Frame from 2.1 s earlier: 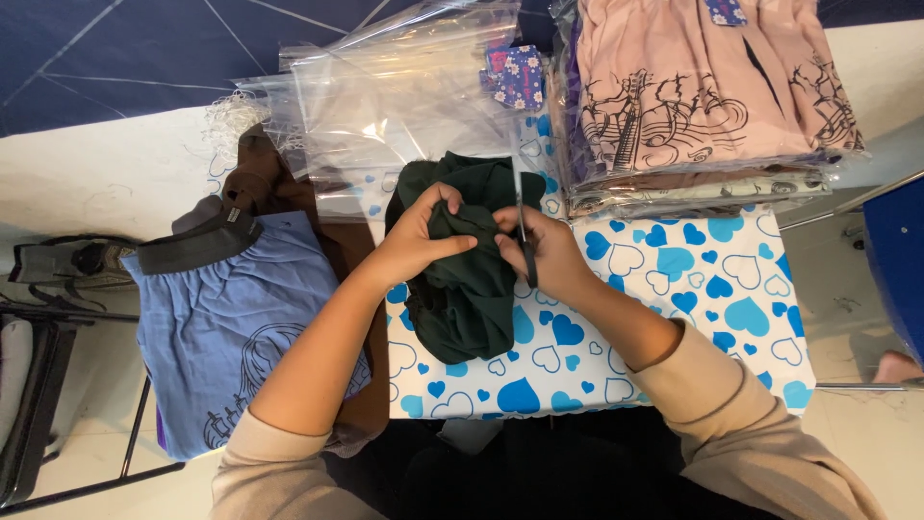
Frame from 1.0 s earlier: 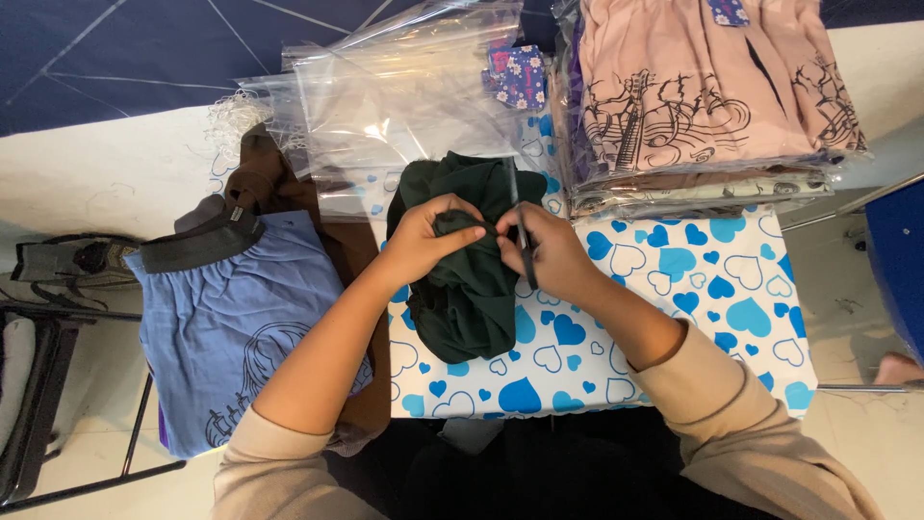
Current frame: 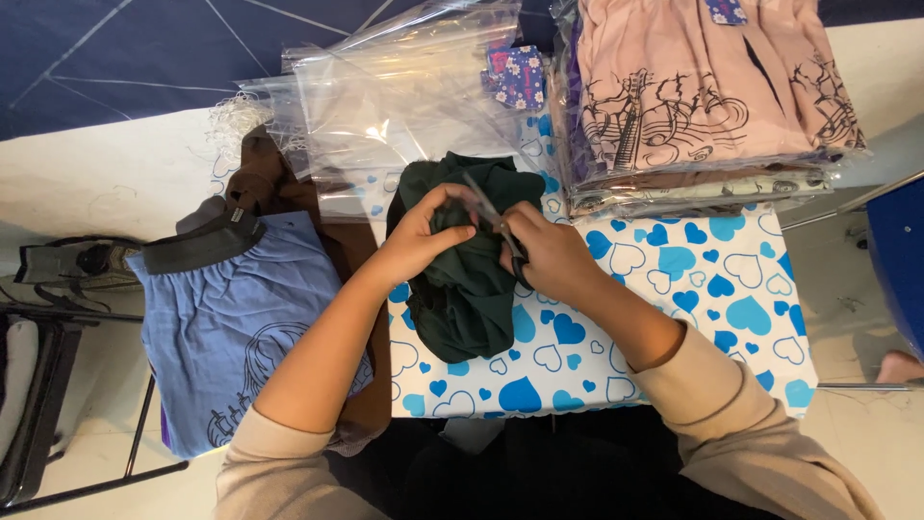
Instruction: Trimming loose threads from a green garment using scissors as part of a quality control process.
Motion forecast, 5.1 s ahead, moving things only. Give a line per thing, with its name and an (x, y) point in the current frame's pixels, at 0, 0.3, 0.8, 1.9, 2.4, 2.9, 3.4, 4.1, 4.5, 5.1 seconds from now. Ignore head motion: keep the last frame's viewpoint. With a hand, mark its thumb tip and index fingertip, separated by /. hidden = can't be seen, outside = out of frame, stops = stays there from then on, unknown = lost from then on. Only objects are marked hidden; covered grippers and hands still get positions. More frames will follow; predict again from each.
dark green garment: (465, 260) (464, 260) (476, 243) (480, 247) stops
black-handled scissors: (501, 228) (514, 229) (589, 185) (561, 219) (576, 199) (525, 227) (498, 228) (518, 236) (561, 207) (497, 230)
left hand: (474, 226)/(477, 204) (472, 217)/(480, 207) (435, 194)/(425, 152) (454, 215)/(446, 206) (475, 224)/(466, 205) (471, 227)/(460, 227) (464, 218)/(466, 216) (481, 236)/(486, 230) (474, 226)/(475, 212) (456, 210)/(463, 203)
right hand: (506, 250)/(506, 239) (495, 241)/(497, 234) (546, 201)/(550, 193) (524, 222)/(531, 201) (541, 215)/(543, 194) (512, 227)/(519, 210) (521, 236)/(517, 236) (495, 240)/(493, 207) (539, 205)/(542, 181) (510, 243)/(507, 242)

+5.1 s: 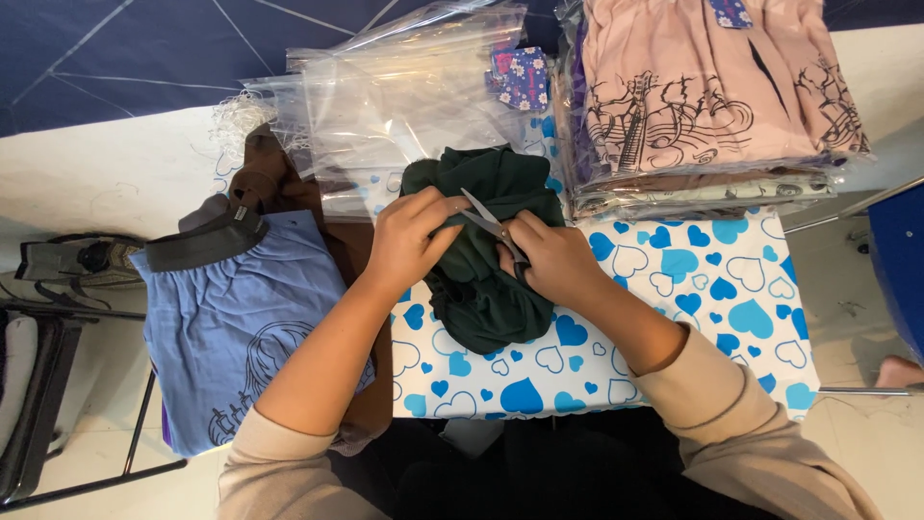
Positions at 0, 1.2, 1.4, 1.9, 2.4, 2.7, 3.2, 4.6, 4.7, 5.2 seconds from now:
black-handled scissors: (500, 231) (590, 199) (565, 216) (495, 234) (491, 242) (491, 241) (501, 235) (585, 192) (586, 192) (577, 197)
left hand: (460, 210)/(467, 204) (483, 223)/(480, 211) (462, 210)/(461, 199) (463, 215)/(466, 196) (457, 218)/(443, 171) (461, 222)/(447, 173) (462, 223)/(447, 169) (475, 229)/(446, 200) (470, 219)/(452, 210) (478, 226)/(474, 224)
right hand: (513, 244)/(510, 243) (555, 204)/(553, 198) (549, 201)/(551, 192) (515, 242)/(503, 234) (523, 242)/(505, 240) (522, 242)/(503, 237) (496, 248)/(497, 224) (550, 209)/(554, 198) (548, 210)/(554, 199) (543, 202)/(553, 190)

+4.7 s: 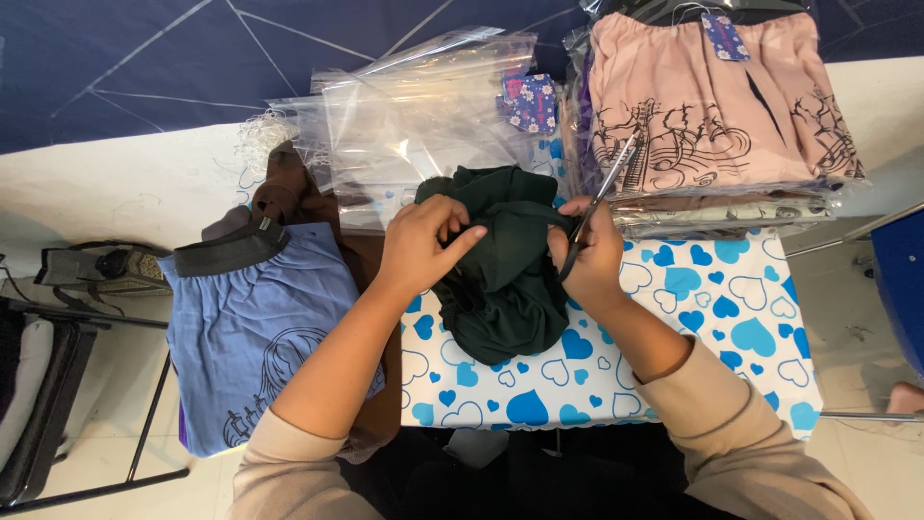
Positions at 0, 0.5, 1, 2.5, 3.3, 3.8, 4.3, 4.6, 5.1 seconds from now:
black-handled scissors: (593, 208) (584, 212) (507, 240) (503, 247) (506, 244) (512, 235) (547, 236) (554, 237) (511, 237)
left hand: (482, 231)/(464, 222) (489, 238)/(485, 236) (485, 238)/(487, 228) (481, 232)/(481, 234) (481, 231)/(482, 230) (488, 236)/(491, 231) (472, 219)/(482, 226) (469, 216)/(477, 236) (461, 213)/(470, 239)
right hand: (556, 225)/(562, 214) (552, 216)/(562, 205) (503, 259)/(506, 248) (514, 261)/(502, 235) (521, 252)/(510, 234) (513, 256)/(512, 236) (523, 239)/(531, 228) (532, 227)/(542, 216) (510, 248)/(506, 222)

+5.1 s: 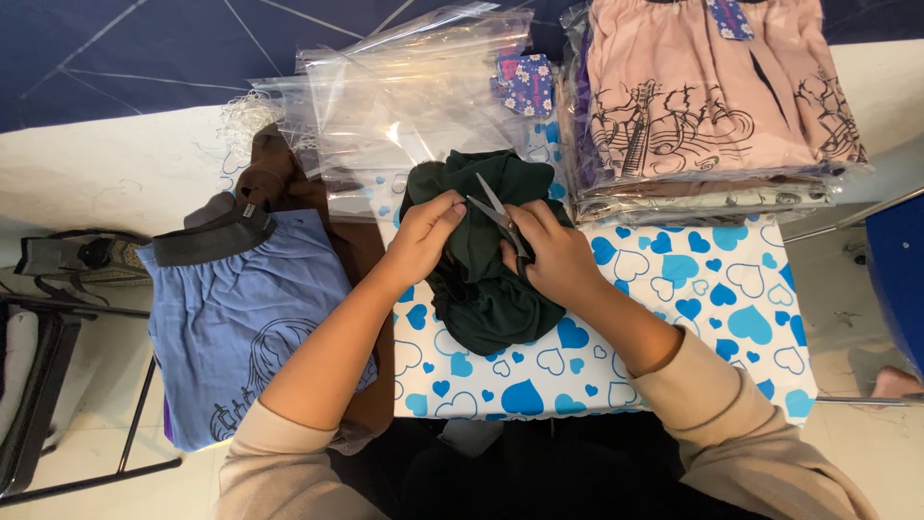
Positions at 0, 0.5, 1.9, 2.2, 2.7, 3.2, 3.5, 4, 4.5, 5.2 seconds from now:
dark green garment: (487, 253) (487, 253) (486, 255) (488, 253) (489, 253) (486, 252) (490, 249) (479, 246) (496, 239) (494, 235)
black-handled scissors: (507, 225) (500, 229) (528, 235) (545, 220) (547, 218) (495, 247) (566, 203) (506, 243) (607, 207) (599, 209)
left hand: (455, 201)/(465, 228) (476, 219)/(454, 248) (491, 239)/(478, 248) (488, 236)/(486, 242) (483, 232)/(484, 243) (436, 179)/(445, 179) (485, 240)/(467, 168) (438, 184)/(444, 195) (470, 234)/(463, 202) (467, 245)/(454, 206)
right hand: (505, 237)/(502, 211) (515, 248)/(500, 217) (498, 252)/(511, 245) (513, 240)/(522, 233) (516, 239)/(522, 230) (487, 254)/(496, 238) (533, 220)/(537, 209) (480, 275)/(499, 236) (569, 194)/(579, 197) (568, 202)/(577, 185)

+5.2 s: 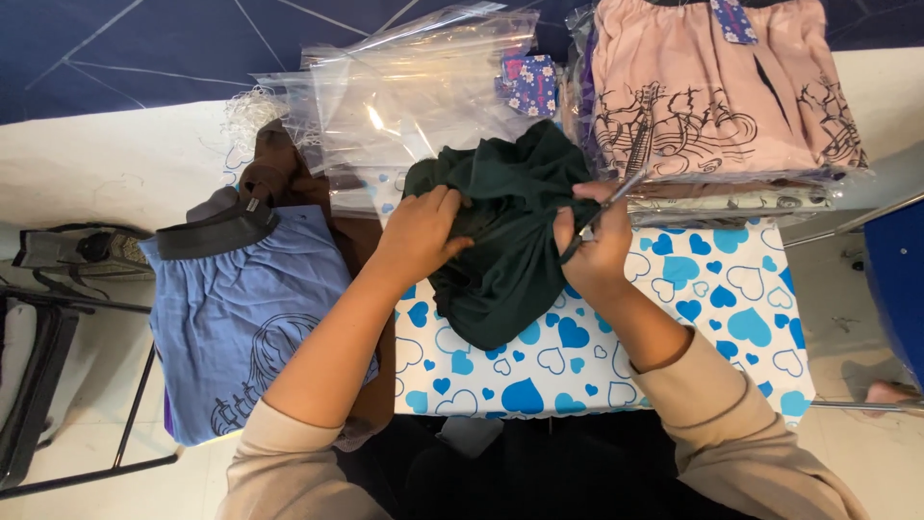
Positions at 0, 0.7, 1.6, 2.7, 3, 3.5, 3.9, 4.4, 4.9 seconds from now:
black-handled scissors: (603, 209) (606, 195) (522, 221) (521, 228) (574, 199) (626, 182) (527, 233) (610, 189) (580, 195)
left hand: (470, 243)/(459, 205) (468, 240)/(468, 192) (471, 232)/(475, 204) (469, 211)/(478, 216) (492, 237)/(474, 197) (488, 224)/(466, 207) (486, 210)/(490, 199) (443, 181)/(428, 170) (437, 181)/(422, 170)
right hand: (573, 202)/(582, 185) (565, 196)/(571, 188) (513, 231)/(512, 206) (512, 237)/(510, 210) (539, 213)/(545, 190) (580, 190)/(592, 183) (506, 241)/(518, 209) (564, 203)/(577, 194) (552, 211)/(563, 193)

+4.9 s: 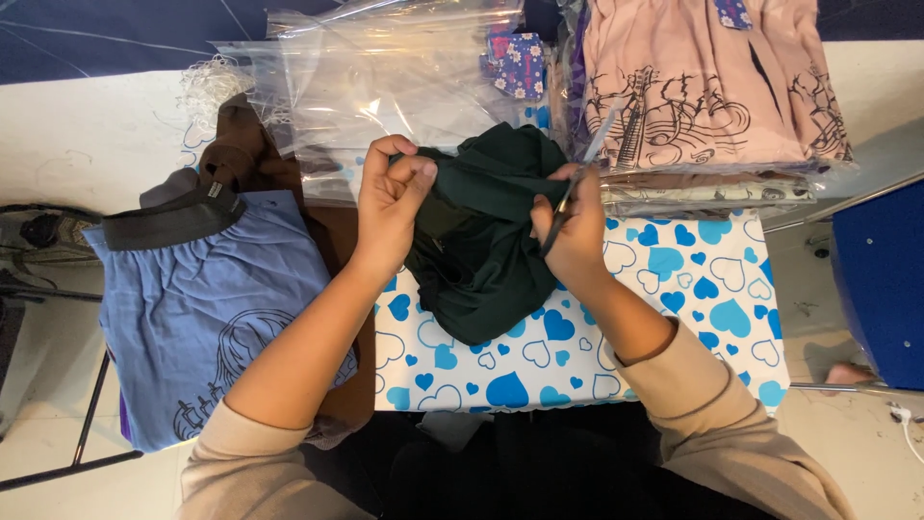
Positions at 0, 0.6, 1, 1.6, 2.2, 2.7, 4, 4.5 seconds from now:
black-handled scissors: (573, 185) (570, 247) (601, 273) (613, 278) stops
left hand: (423, 167)/(407, 155) (363, 134)/(353, 136) (359, 129)/(349, 132) (400, 144)/(384, 143) (439, 166)/(454, 181) (441, 180)/(449, 198) (459, 230)/(467, 190) (495, 279)/(484, 250)
right hand: (543, 202)/(556, 183) (551, 267)/(563, 221) (608, 318)/(613, 284) (468, 171)/(459, 164) (494, 158)/(477, 151) (528, 145)/(519, 141) (526, 286)/(552, 251) (493, 273)/(498, 246)

